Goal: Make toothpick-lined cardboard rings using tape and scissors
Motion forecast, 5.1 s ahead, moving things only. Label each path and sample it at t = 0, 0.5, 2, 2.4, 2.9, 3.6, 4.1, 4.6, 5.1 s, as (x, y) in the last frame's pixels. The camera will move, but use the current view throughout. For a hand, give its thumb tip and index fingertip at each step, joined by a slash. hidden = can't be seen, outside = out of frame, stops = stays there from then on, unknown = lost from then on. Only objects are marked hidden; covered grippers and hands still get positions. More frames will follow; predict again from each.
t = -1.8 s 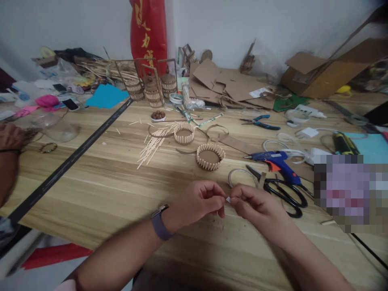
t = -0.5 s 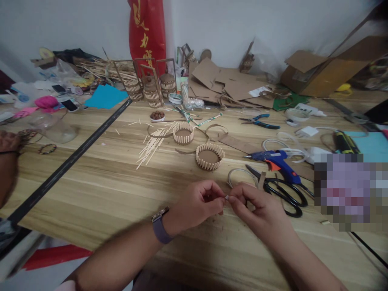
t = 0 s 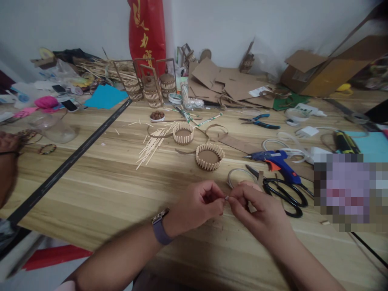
long brown cardboard strip: (226, 200) (226, 200) (223, 203) (222, 203) (223, 202) (223, 202) (210, 187) (218, 177) (221, 181)
left hand: (227, 204)/(221, 203) (227, 204)/(222, 203) (220, 201)/(216, 203) (219, 202)/(216, 205) (218, 202)/(216, 205) (220, 202)/(218, 205) (210, 184)/(206, 186) (203, 174)/(198, 177) (227, 193)/(220, 189)
right hand: (231, 195)/(236, 209) (232, 195)/(236, 209) (227, 195)/(222, 198) (228, 194)/(221, 197) (228, 195)/(222, 199) (226, 196)/(223, 199) (252, 181)/(250, 187) unknown

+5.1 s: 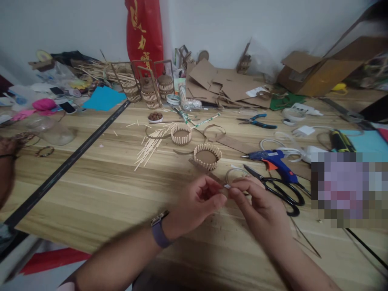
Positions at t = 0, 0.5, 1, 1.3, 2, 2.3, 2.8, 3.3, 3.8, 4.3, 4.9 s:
long brown cardboard strip: (218, 181) (216, 188) (213, 185) (214, 188) (213, 188) (213, 187) (211, 185) (204, 171) (206, 177) (206, 181) (205, 182)
left hand: (224, 193)/(218, 189) (221, 192)/(218, 197) (220, 192)/(215, 196) (218, 192)/(216, 199) (217, 195)/(217, 200) (218, 194)/(218, 201) (218, 193)/(218, 195) (202, 172)/(200, 182) (221, 191)/(217, 190) (217, 195)/(219, 196) (218, 193)/(216, 196)
right hand: (230, 188)/(228, 193) (226, 192)/(224, 200) (229, 191)/(226, 194) (228, 190)/(225, 192) (227, 191)/(223, 195) (228, 192)/(224, 194) (234, 187)/(233, 195) (255, 171)/(252, 162) (228, 189)/(226, 195) (225, 192)/(223, 202) (229, 191)/(227, 194)

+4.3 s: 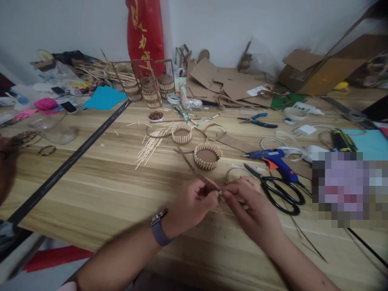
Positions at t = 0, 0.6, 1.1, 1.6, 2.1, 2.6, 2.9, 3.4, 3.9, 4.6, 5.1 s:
long brown cardboard strip: (206, 180) (205, 180) (205, 182) (205, 181) (205, 183) (203, 173) (198, 169) (200, 180) (203, 181) (199, 180) (197, 182)
left hand: (217, 194)/(219, 195) (218, 191)/(216, 195) (219, 193)/(218, 199) (218, 194)/(218, 200) (221, 196)/(220, 203) (205, 175)/(203, 185) (202, 173)/(202, 180) (218, 195)/(218, 194) (218, 196)/(221, 195) (218, 191)/(217, 199) (218, 194)/(222, 196)
right hand: (225, 191)/(224, 200) (229, 190)/(227, 192) (226, 190)/(223, 191) (228, 191)/(223, 193) (229, 190)/(228, 196) (258, 169)/(262, 160) (235, 181)/(230, 183) (223, 192)/(220, 197) (225, 190)/(224, 201) (227, 191)/(224, 192) (226, 193)/(223, 193)

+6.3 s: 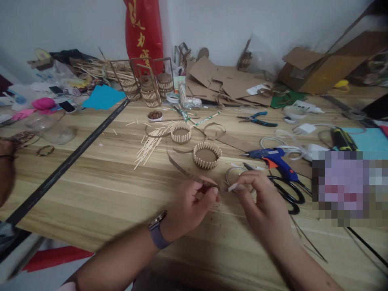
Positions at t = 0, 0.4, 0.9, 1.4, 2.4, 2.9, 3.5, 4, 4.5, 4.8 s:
long brown cardboard strip: (197, 179) (200, 173) (227, 237) (238, 214) (256, 175) (251, 184) (243, 179) (242, 178) (239, 182) (239, 181)
larger toothpick-lined cardboard ring: (206, 156) (206, 156) (206, 156) (207, 157) (228, 189) (233, 208) (228, 192) (229, 195) stops
left hand: (215, 186)/(216, 192) (207, 178)/(206, 182) (239, 244)/(231, 244) (214, 173)/(213, 174) (220, 181)/(221, 182) (226, 196)/(226, 191) (243, 189)/(227, 193) (246, 174)/(223, 190) (253, 180)/(221, 191) (246, 177)/(221, 190)
right hand: (239, 183)/(236, 189) (264, 167)/(264, 161) (231, 231)/(226, 242) (290, 186)/(274, 181) (265, 183)/(266, 189) (257, 194)/(266, 205) (247, 186)/(256, 193) (240, 178)/(252, 190) (234, 181)/(251, 194) (232, 179)/(256, 193)

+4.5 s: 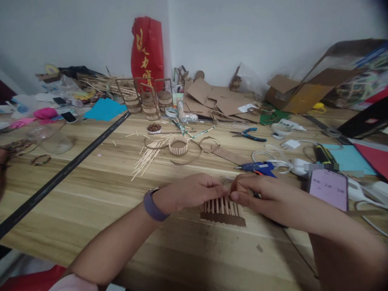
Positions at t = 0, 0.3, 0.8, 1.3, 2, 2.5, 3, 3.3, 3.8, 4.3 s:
long brown cardboard strip: (232, 194) (231, 193) (233, 193) (234, 196) (236, 193) (236, 194) (243, 197) (241, 195) (236, 200) (236, 204)
larger toothpick-lined cardboard ring: (223, 209) (223, 206) (223, 207) (222, 206) (218, 202) (218, 203) (221, 208) (218, 205) (223, 210) (227, 212)
left hand: (243, 192)/(216, 203) (237, 189)/(216, 202) (235, 188)/(219, 203) (238, 197)/(224, 206) (229, 197)/(219, 203) (227, 197)/(219, 203) (230, 199)/(219, 205) (226, 196)/(217, 203) (227, 202)/(219, 206) (226, 205)/(219, 208)
right hand: (226, 193)/(243, 206) (225, 191)/(247, 205) (224, 193)/(244, 205) (225, 190)/(243, 203) (235, 186)/(244, 199) (235, 189)/(242, 199) (237, 178)/(242, 197) (241, 182)/(234, 186) (235, 203)/(231, 203) (236, 207)/(234, 208)

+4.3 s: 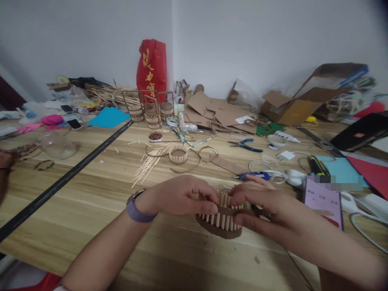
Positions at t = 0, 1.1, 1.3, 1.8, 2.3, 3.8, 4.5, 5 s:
long brown cardboard strip: (230, 211) (231, 217) (231, 221) (233, 222) (230, 223) (233, 217) (233, 223) (233, 217)
larger toothpick-lined cardboard ring: (221, 217) (224, 216) (226, 217) (225, 216) (227, 219) (224, 207) (224, 207) (225, 204)
left hand: (221, 212)/(215, 216) (235, 224)/(220, 226) (234, 227)/(223, 232) (229, 224)/(219, 228) (235, 232)/(224, 232) (226, 222)/(220, 223) (228, 225)/(222, 228) (225, 218)/(221, 224)
right hand: (230, 214)/(229, 216) (230, 218)/(240, 233) (227, 219)/(235, 234) (237, 221)/(238, 228) (228, 222)/(232, 231) (238, 218)/(240, 226) (236, 221)/(238, 228) (234, 223)/(234, 224)

